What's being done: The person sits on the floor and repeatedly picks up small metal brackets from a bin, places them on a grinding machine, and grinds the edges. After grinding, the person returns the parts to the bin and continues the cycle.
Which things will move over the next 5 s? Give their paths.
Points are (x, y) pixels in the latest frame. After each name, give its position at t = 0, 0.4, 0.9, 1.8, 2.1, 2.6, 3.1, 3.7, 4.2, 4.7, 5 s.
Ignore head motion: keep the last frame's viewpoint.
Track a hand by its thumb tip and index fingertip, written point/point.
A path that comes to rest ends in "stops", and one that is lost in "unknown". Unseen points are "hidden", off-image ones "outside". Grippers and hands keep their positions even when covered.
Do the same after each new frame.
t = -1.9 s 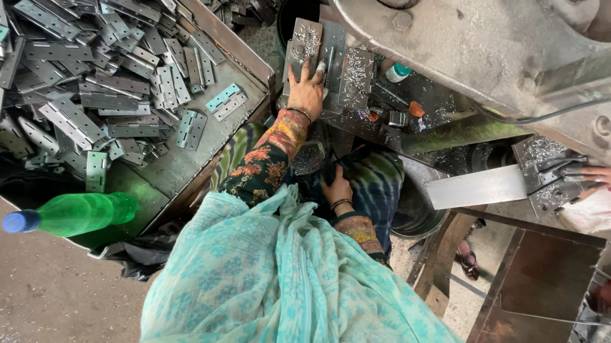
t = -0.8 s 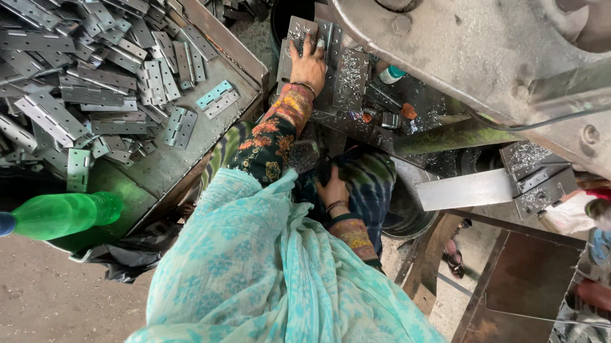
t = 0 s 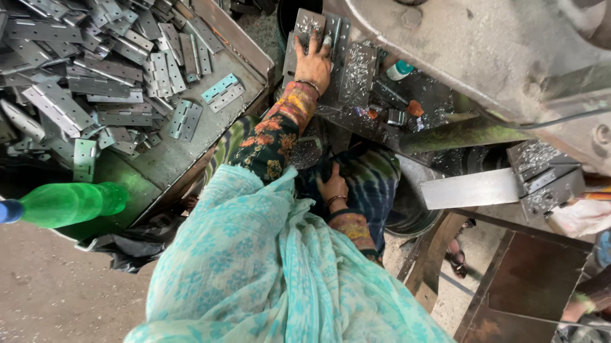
steel butt hinge: (185, 120) (185, 120) (186, 106) (195, 120) (210, 104) (327, 72) (325, 69) (326, 57) (330, 52) (330, 47) (332, 44)
bent metal lever with black grip: (325, 150) (324, 144) (318, 133) (321, 133) (316, 133) (328, 138) (328, 136) (323, 141) (322, 147) (323, 139) (324, 144)
left hand: (323, 69)/(326, 57) (312, 76)/(313, 57) (191, 119)/(185, 109) (189, 119)/(163, 102) (204, 106)/(176, 90) (323, 112)/(335, 89) (315, 98)/(312, 87) (315, 92)/(315, 77) (321, 86)/(320, 75) (313, 75)/(322, 57) (317, 70)/(322, 54)
right hand: (316, 176)/(334, 159) (321, 171)/(339, 155) (323, 168)/(342, 150) (324, 171)/(342, 152) (319, 170)/(337, 151) (319, 169)/(337, 150) (320, 170)/(339, 152) (314, 174)/(332, 157) (315, 178)/(334, 162) (322, 171)/(339, 154) (316, 174)/(335, 158)

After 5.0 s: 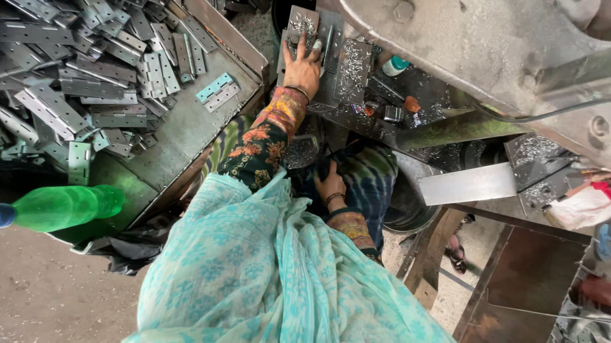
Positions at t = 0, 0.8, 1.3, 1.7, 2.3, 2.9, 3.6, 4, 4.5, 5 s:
steel butt hinge: (328, 44) (326, 30) (322, 80) (320, 98) (336, 86) (319, 69) (326, 56) (326, 51) (330, 41) (330, 33)
bent metal lever with black grip: (322, 145) (319, 143) (324, 137) (323, 134) (314, 129) (319, 135) (323, 132) (319, 141) (320, 145) (324, 139)
left hand: (313, 70)/(319, 54) (314, 59)/(321, 43) (312, 110)/(312, 92) (311, 114)/(313, 103) (300, 81)/(297, 58) (315, 94)/(313, 84) (314, 81)/(319, 64) (318, 80)/(318, 64) (317, 68)/(321, 55) (315, 61)/(318, 50)
right hand: (314, 175)/(332, 159) (312, 175)/(330, 160) (320, 172)/(337, 154) (321, 157)/(337, 144) (345, 102)/(353, 93) (316, 165)/(333, 144) (322, 168)/(339, 148) (315, 175)/(331, 156) (313, 174)/(332, 157) (320, 172)/(338, 153)

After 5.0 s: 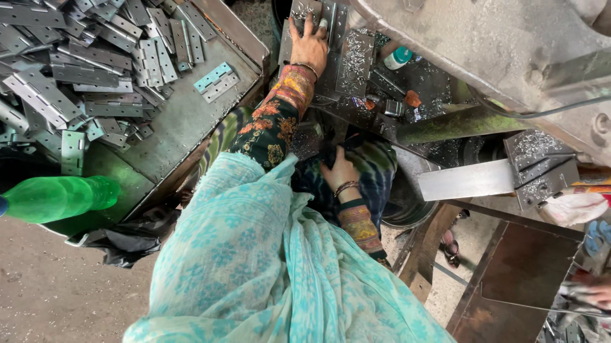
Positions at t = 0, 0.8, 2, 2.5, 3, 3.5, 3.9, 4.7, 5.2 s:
shiny steel butt hinge: (216, 82) (201, 81) (305, 62) (339, 70) (339, 55) (337, 55) (337, 45) (337, 42) (336, 38)
bent metal lever with black grip: (326, 131) (313, 123) (324, 131) (329, 133) (321, 135) (326, 131) (320, 138) (324, 130) (317, 136)
left hand: (317, 52)/(321, 41) (243, 78)/(238, 62) (302, 92)/(297, 64) (314, 105)/(329, 92) (319, 89)/(332, 76) (318, 82)/(317, 75) (316, 79)/(317, 69) (318, 70)/(318, 58) (316, 70)/(321, 54)

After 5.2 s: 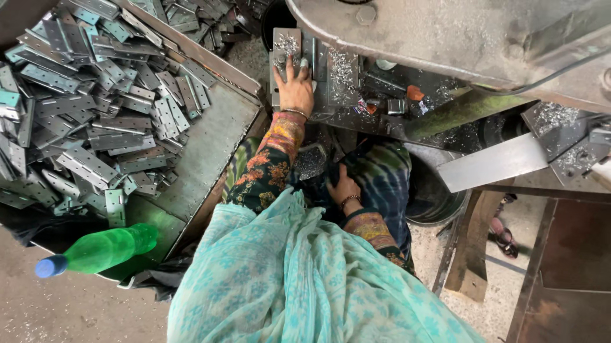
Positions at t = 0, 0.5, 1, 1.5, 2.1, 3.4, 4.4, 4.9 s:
shiny steel butt hinge: (314, 57) (316, 48) (313, 57) (318, 94) (342, 109) (315, 77) (316, 66) (312, 55)
left hand: (308, 88)/(310, 73) (312, 71)/(312, 56) (310, 83)/(307, 76) (308, 122)/(312, 108) (324, 104)/(323, 98) (310, 100)/(310, 88) (314, 91)/(311, 78) (311, 85)/(309, 74)
right hand: (328, 183)/(342, 164) (330, 181)/(345, 160) (331, 177)/(346, 158) (333, 178)/(351, 156) (351, 115)/(357, 107) (329, 180)/(342, 158) stops

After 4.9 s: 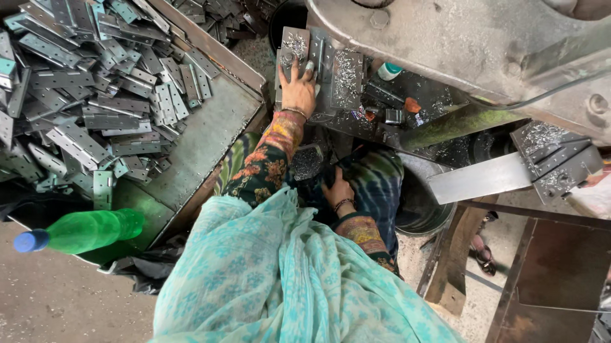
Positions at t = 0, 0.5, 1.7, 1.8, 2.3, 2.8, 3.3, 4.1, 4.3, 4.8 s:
shiny steel butt hinge: (320, 57) (318, 51) (317, 45) stops
steel butt hinge: hidden hidden hidden hidden hidden (186, 136) (200, 127) (280, 88) (314, 85) (315, 80)
shiny bluish steel hinge: (170, 103) (170, 103) (157, 82) (156, 82) (213, 117) (214, 125) stops
bent metal lever with black grip: (322, 152) (319, 154) (313, 140) (313, 138) (315, 141) (315, 142) (316, 142) (318, 142) stops
left hand: (316, 86)/(314, 75) (313, 87)/(313, 71) (187, 104)/(161, 90) (187, 105)/(161, 89) (225, 135)/(220, 120) (199, 147)/(192, 137) (216, 136)/(201, 123) (286, 105)/(282, 93) (329, 126)/(322, 104) (309, 105)/(307, 97)

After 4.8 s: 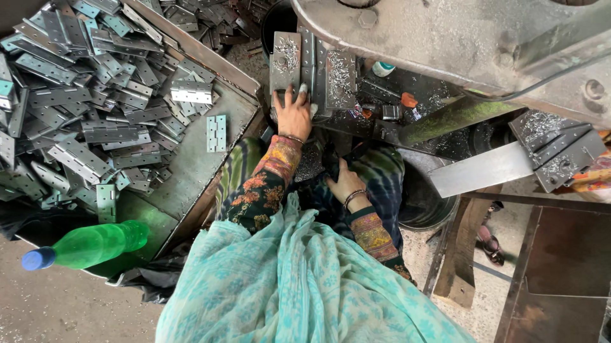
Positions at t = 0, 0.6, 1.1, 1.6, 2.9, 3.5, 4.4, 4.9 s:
steel butt hinge: (313, 84) (314, 80) (314, 70) (313, 60) (315, 73) (314, 75) (311, 53) (314, 50)
left hand: (309, 109)/(306, 101) (310, 104)/(309, 90) (307, 101)/(307, 89) (307, 91)/(308, 78) (311, 106)/(309, 93) (308, 108)/(308, 96) (304, 82)/(305, 73) (311, 72)/(309, 60)

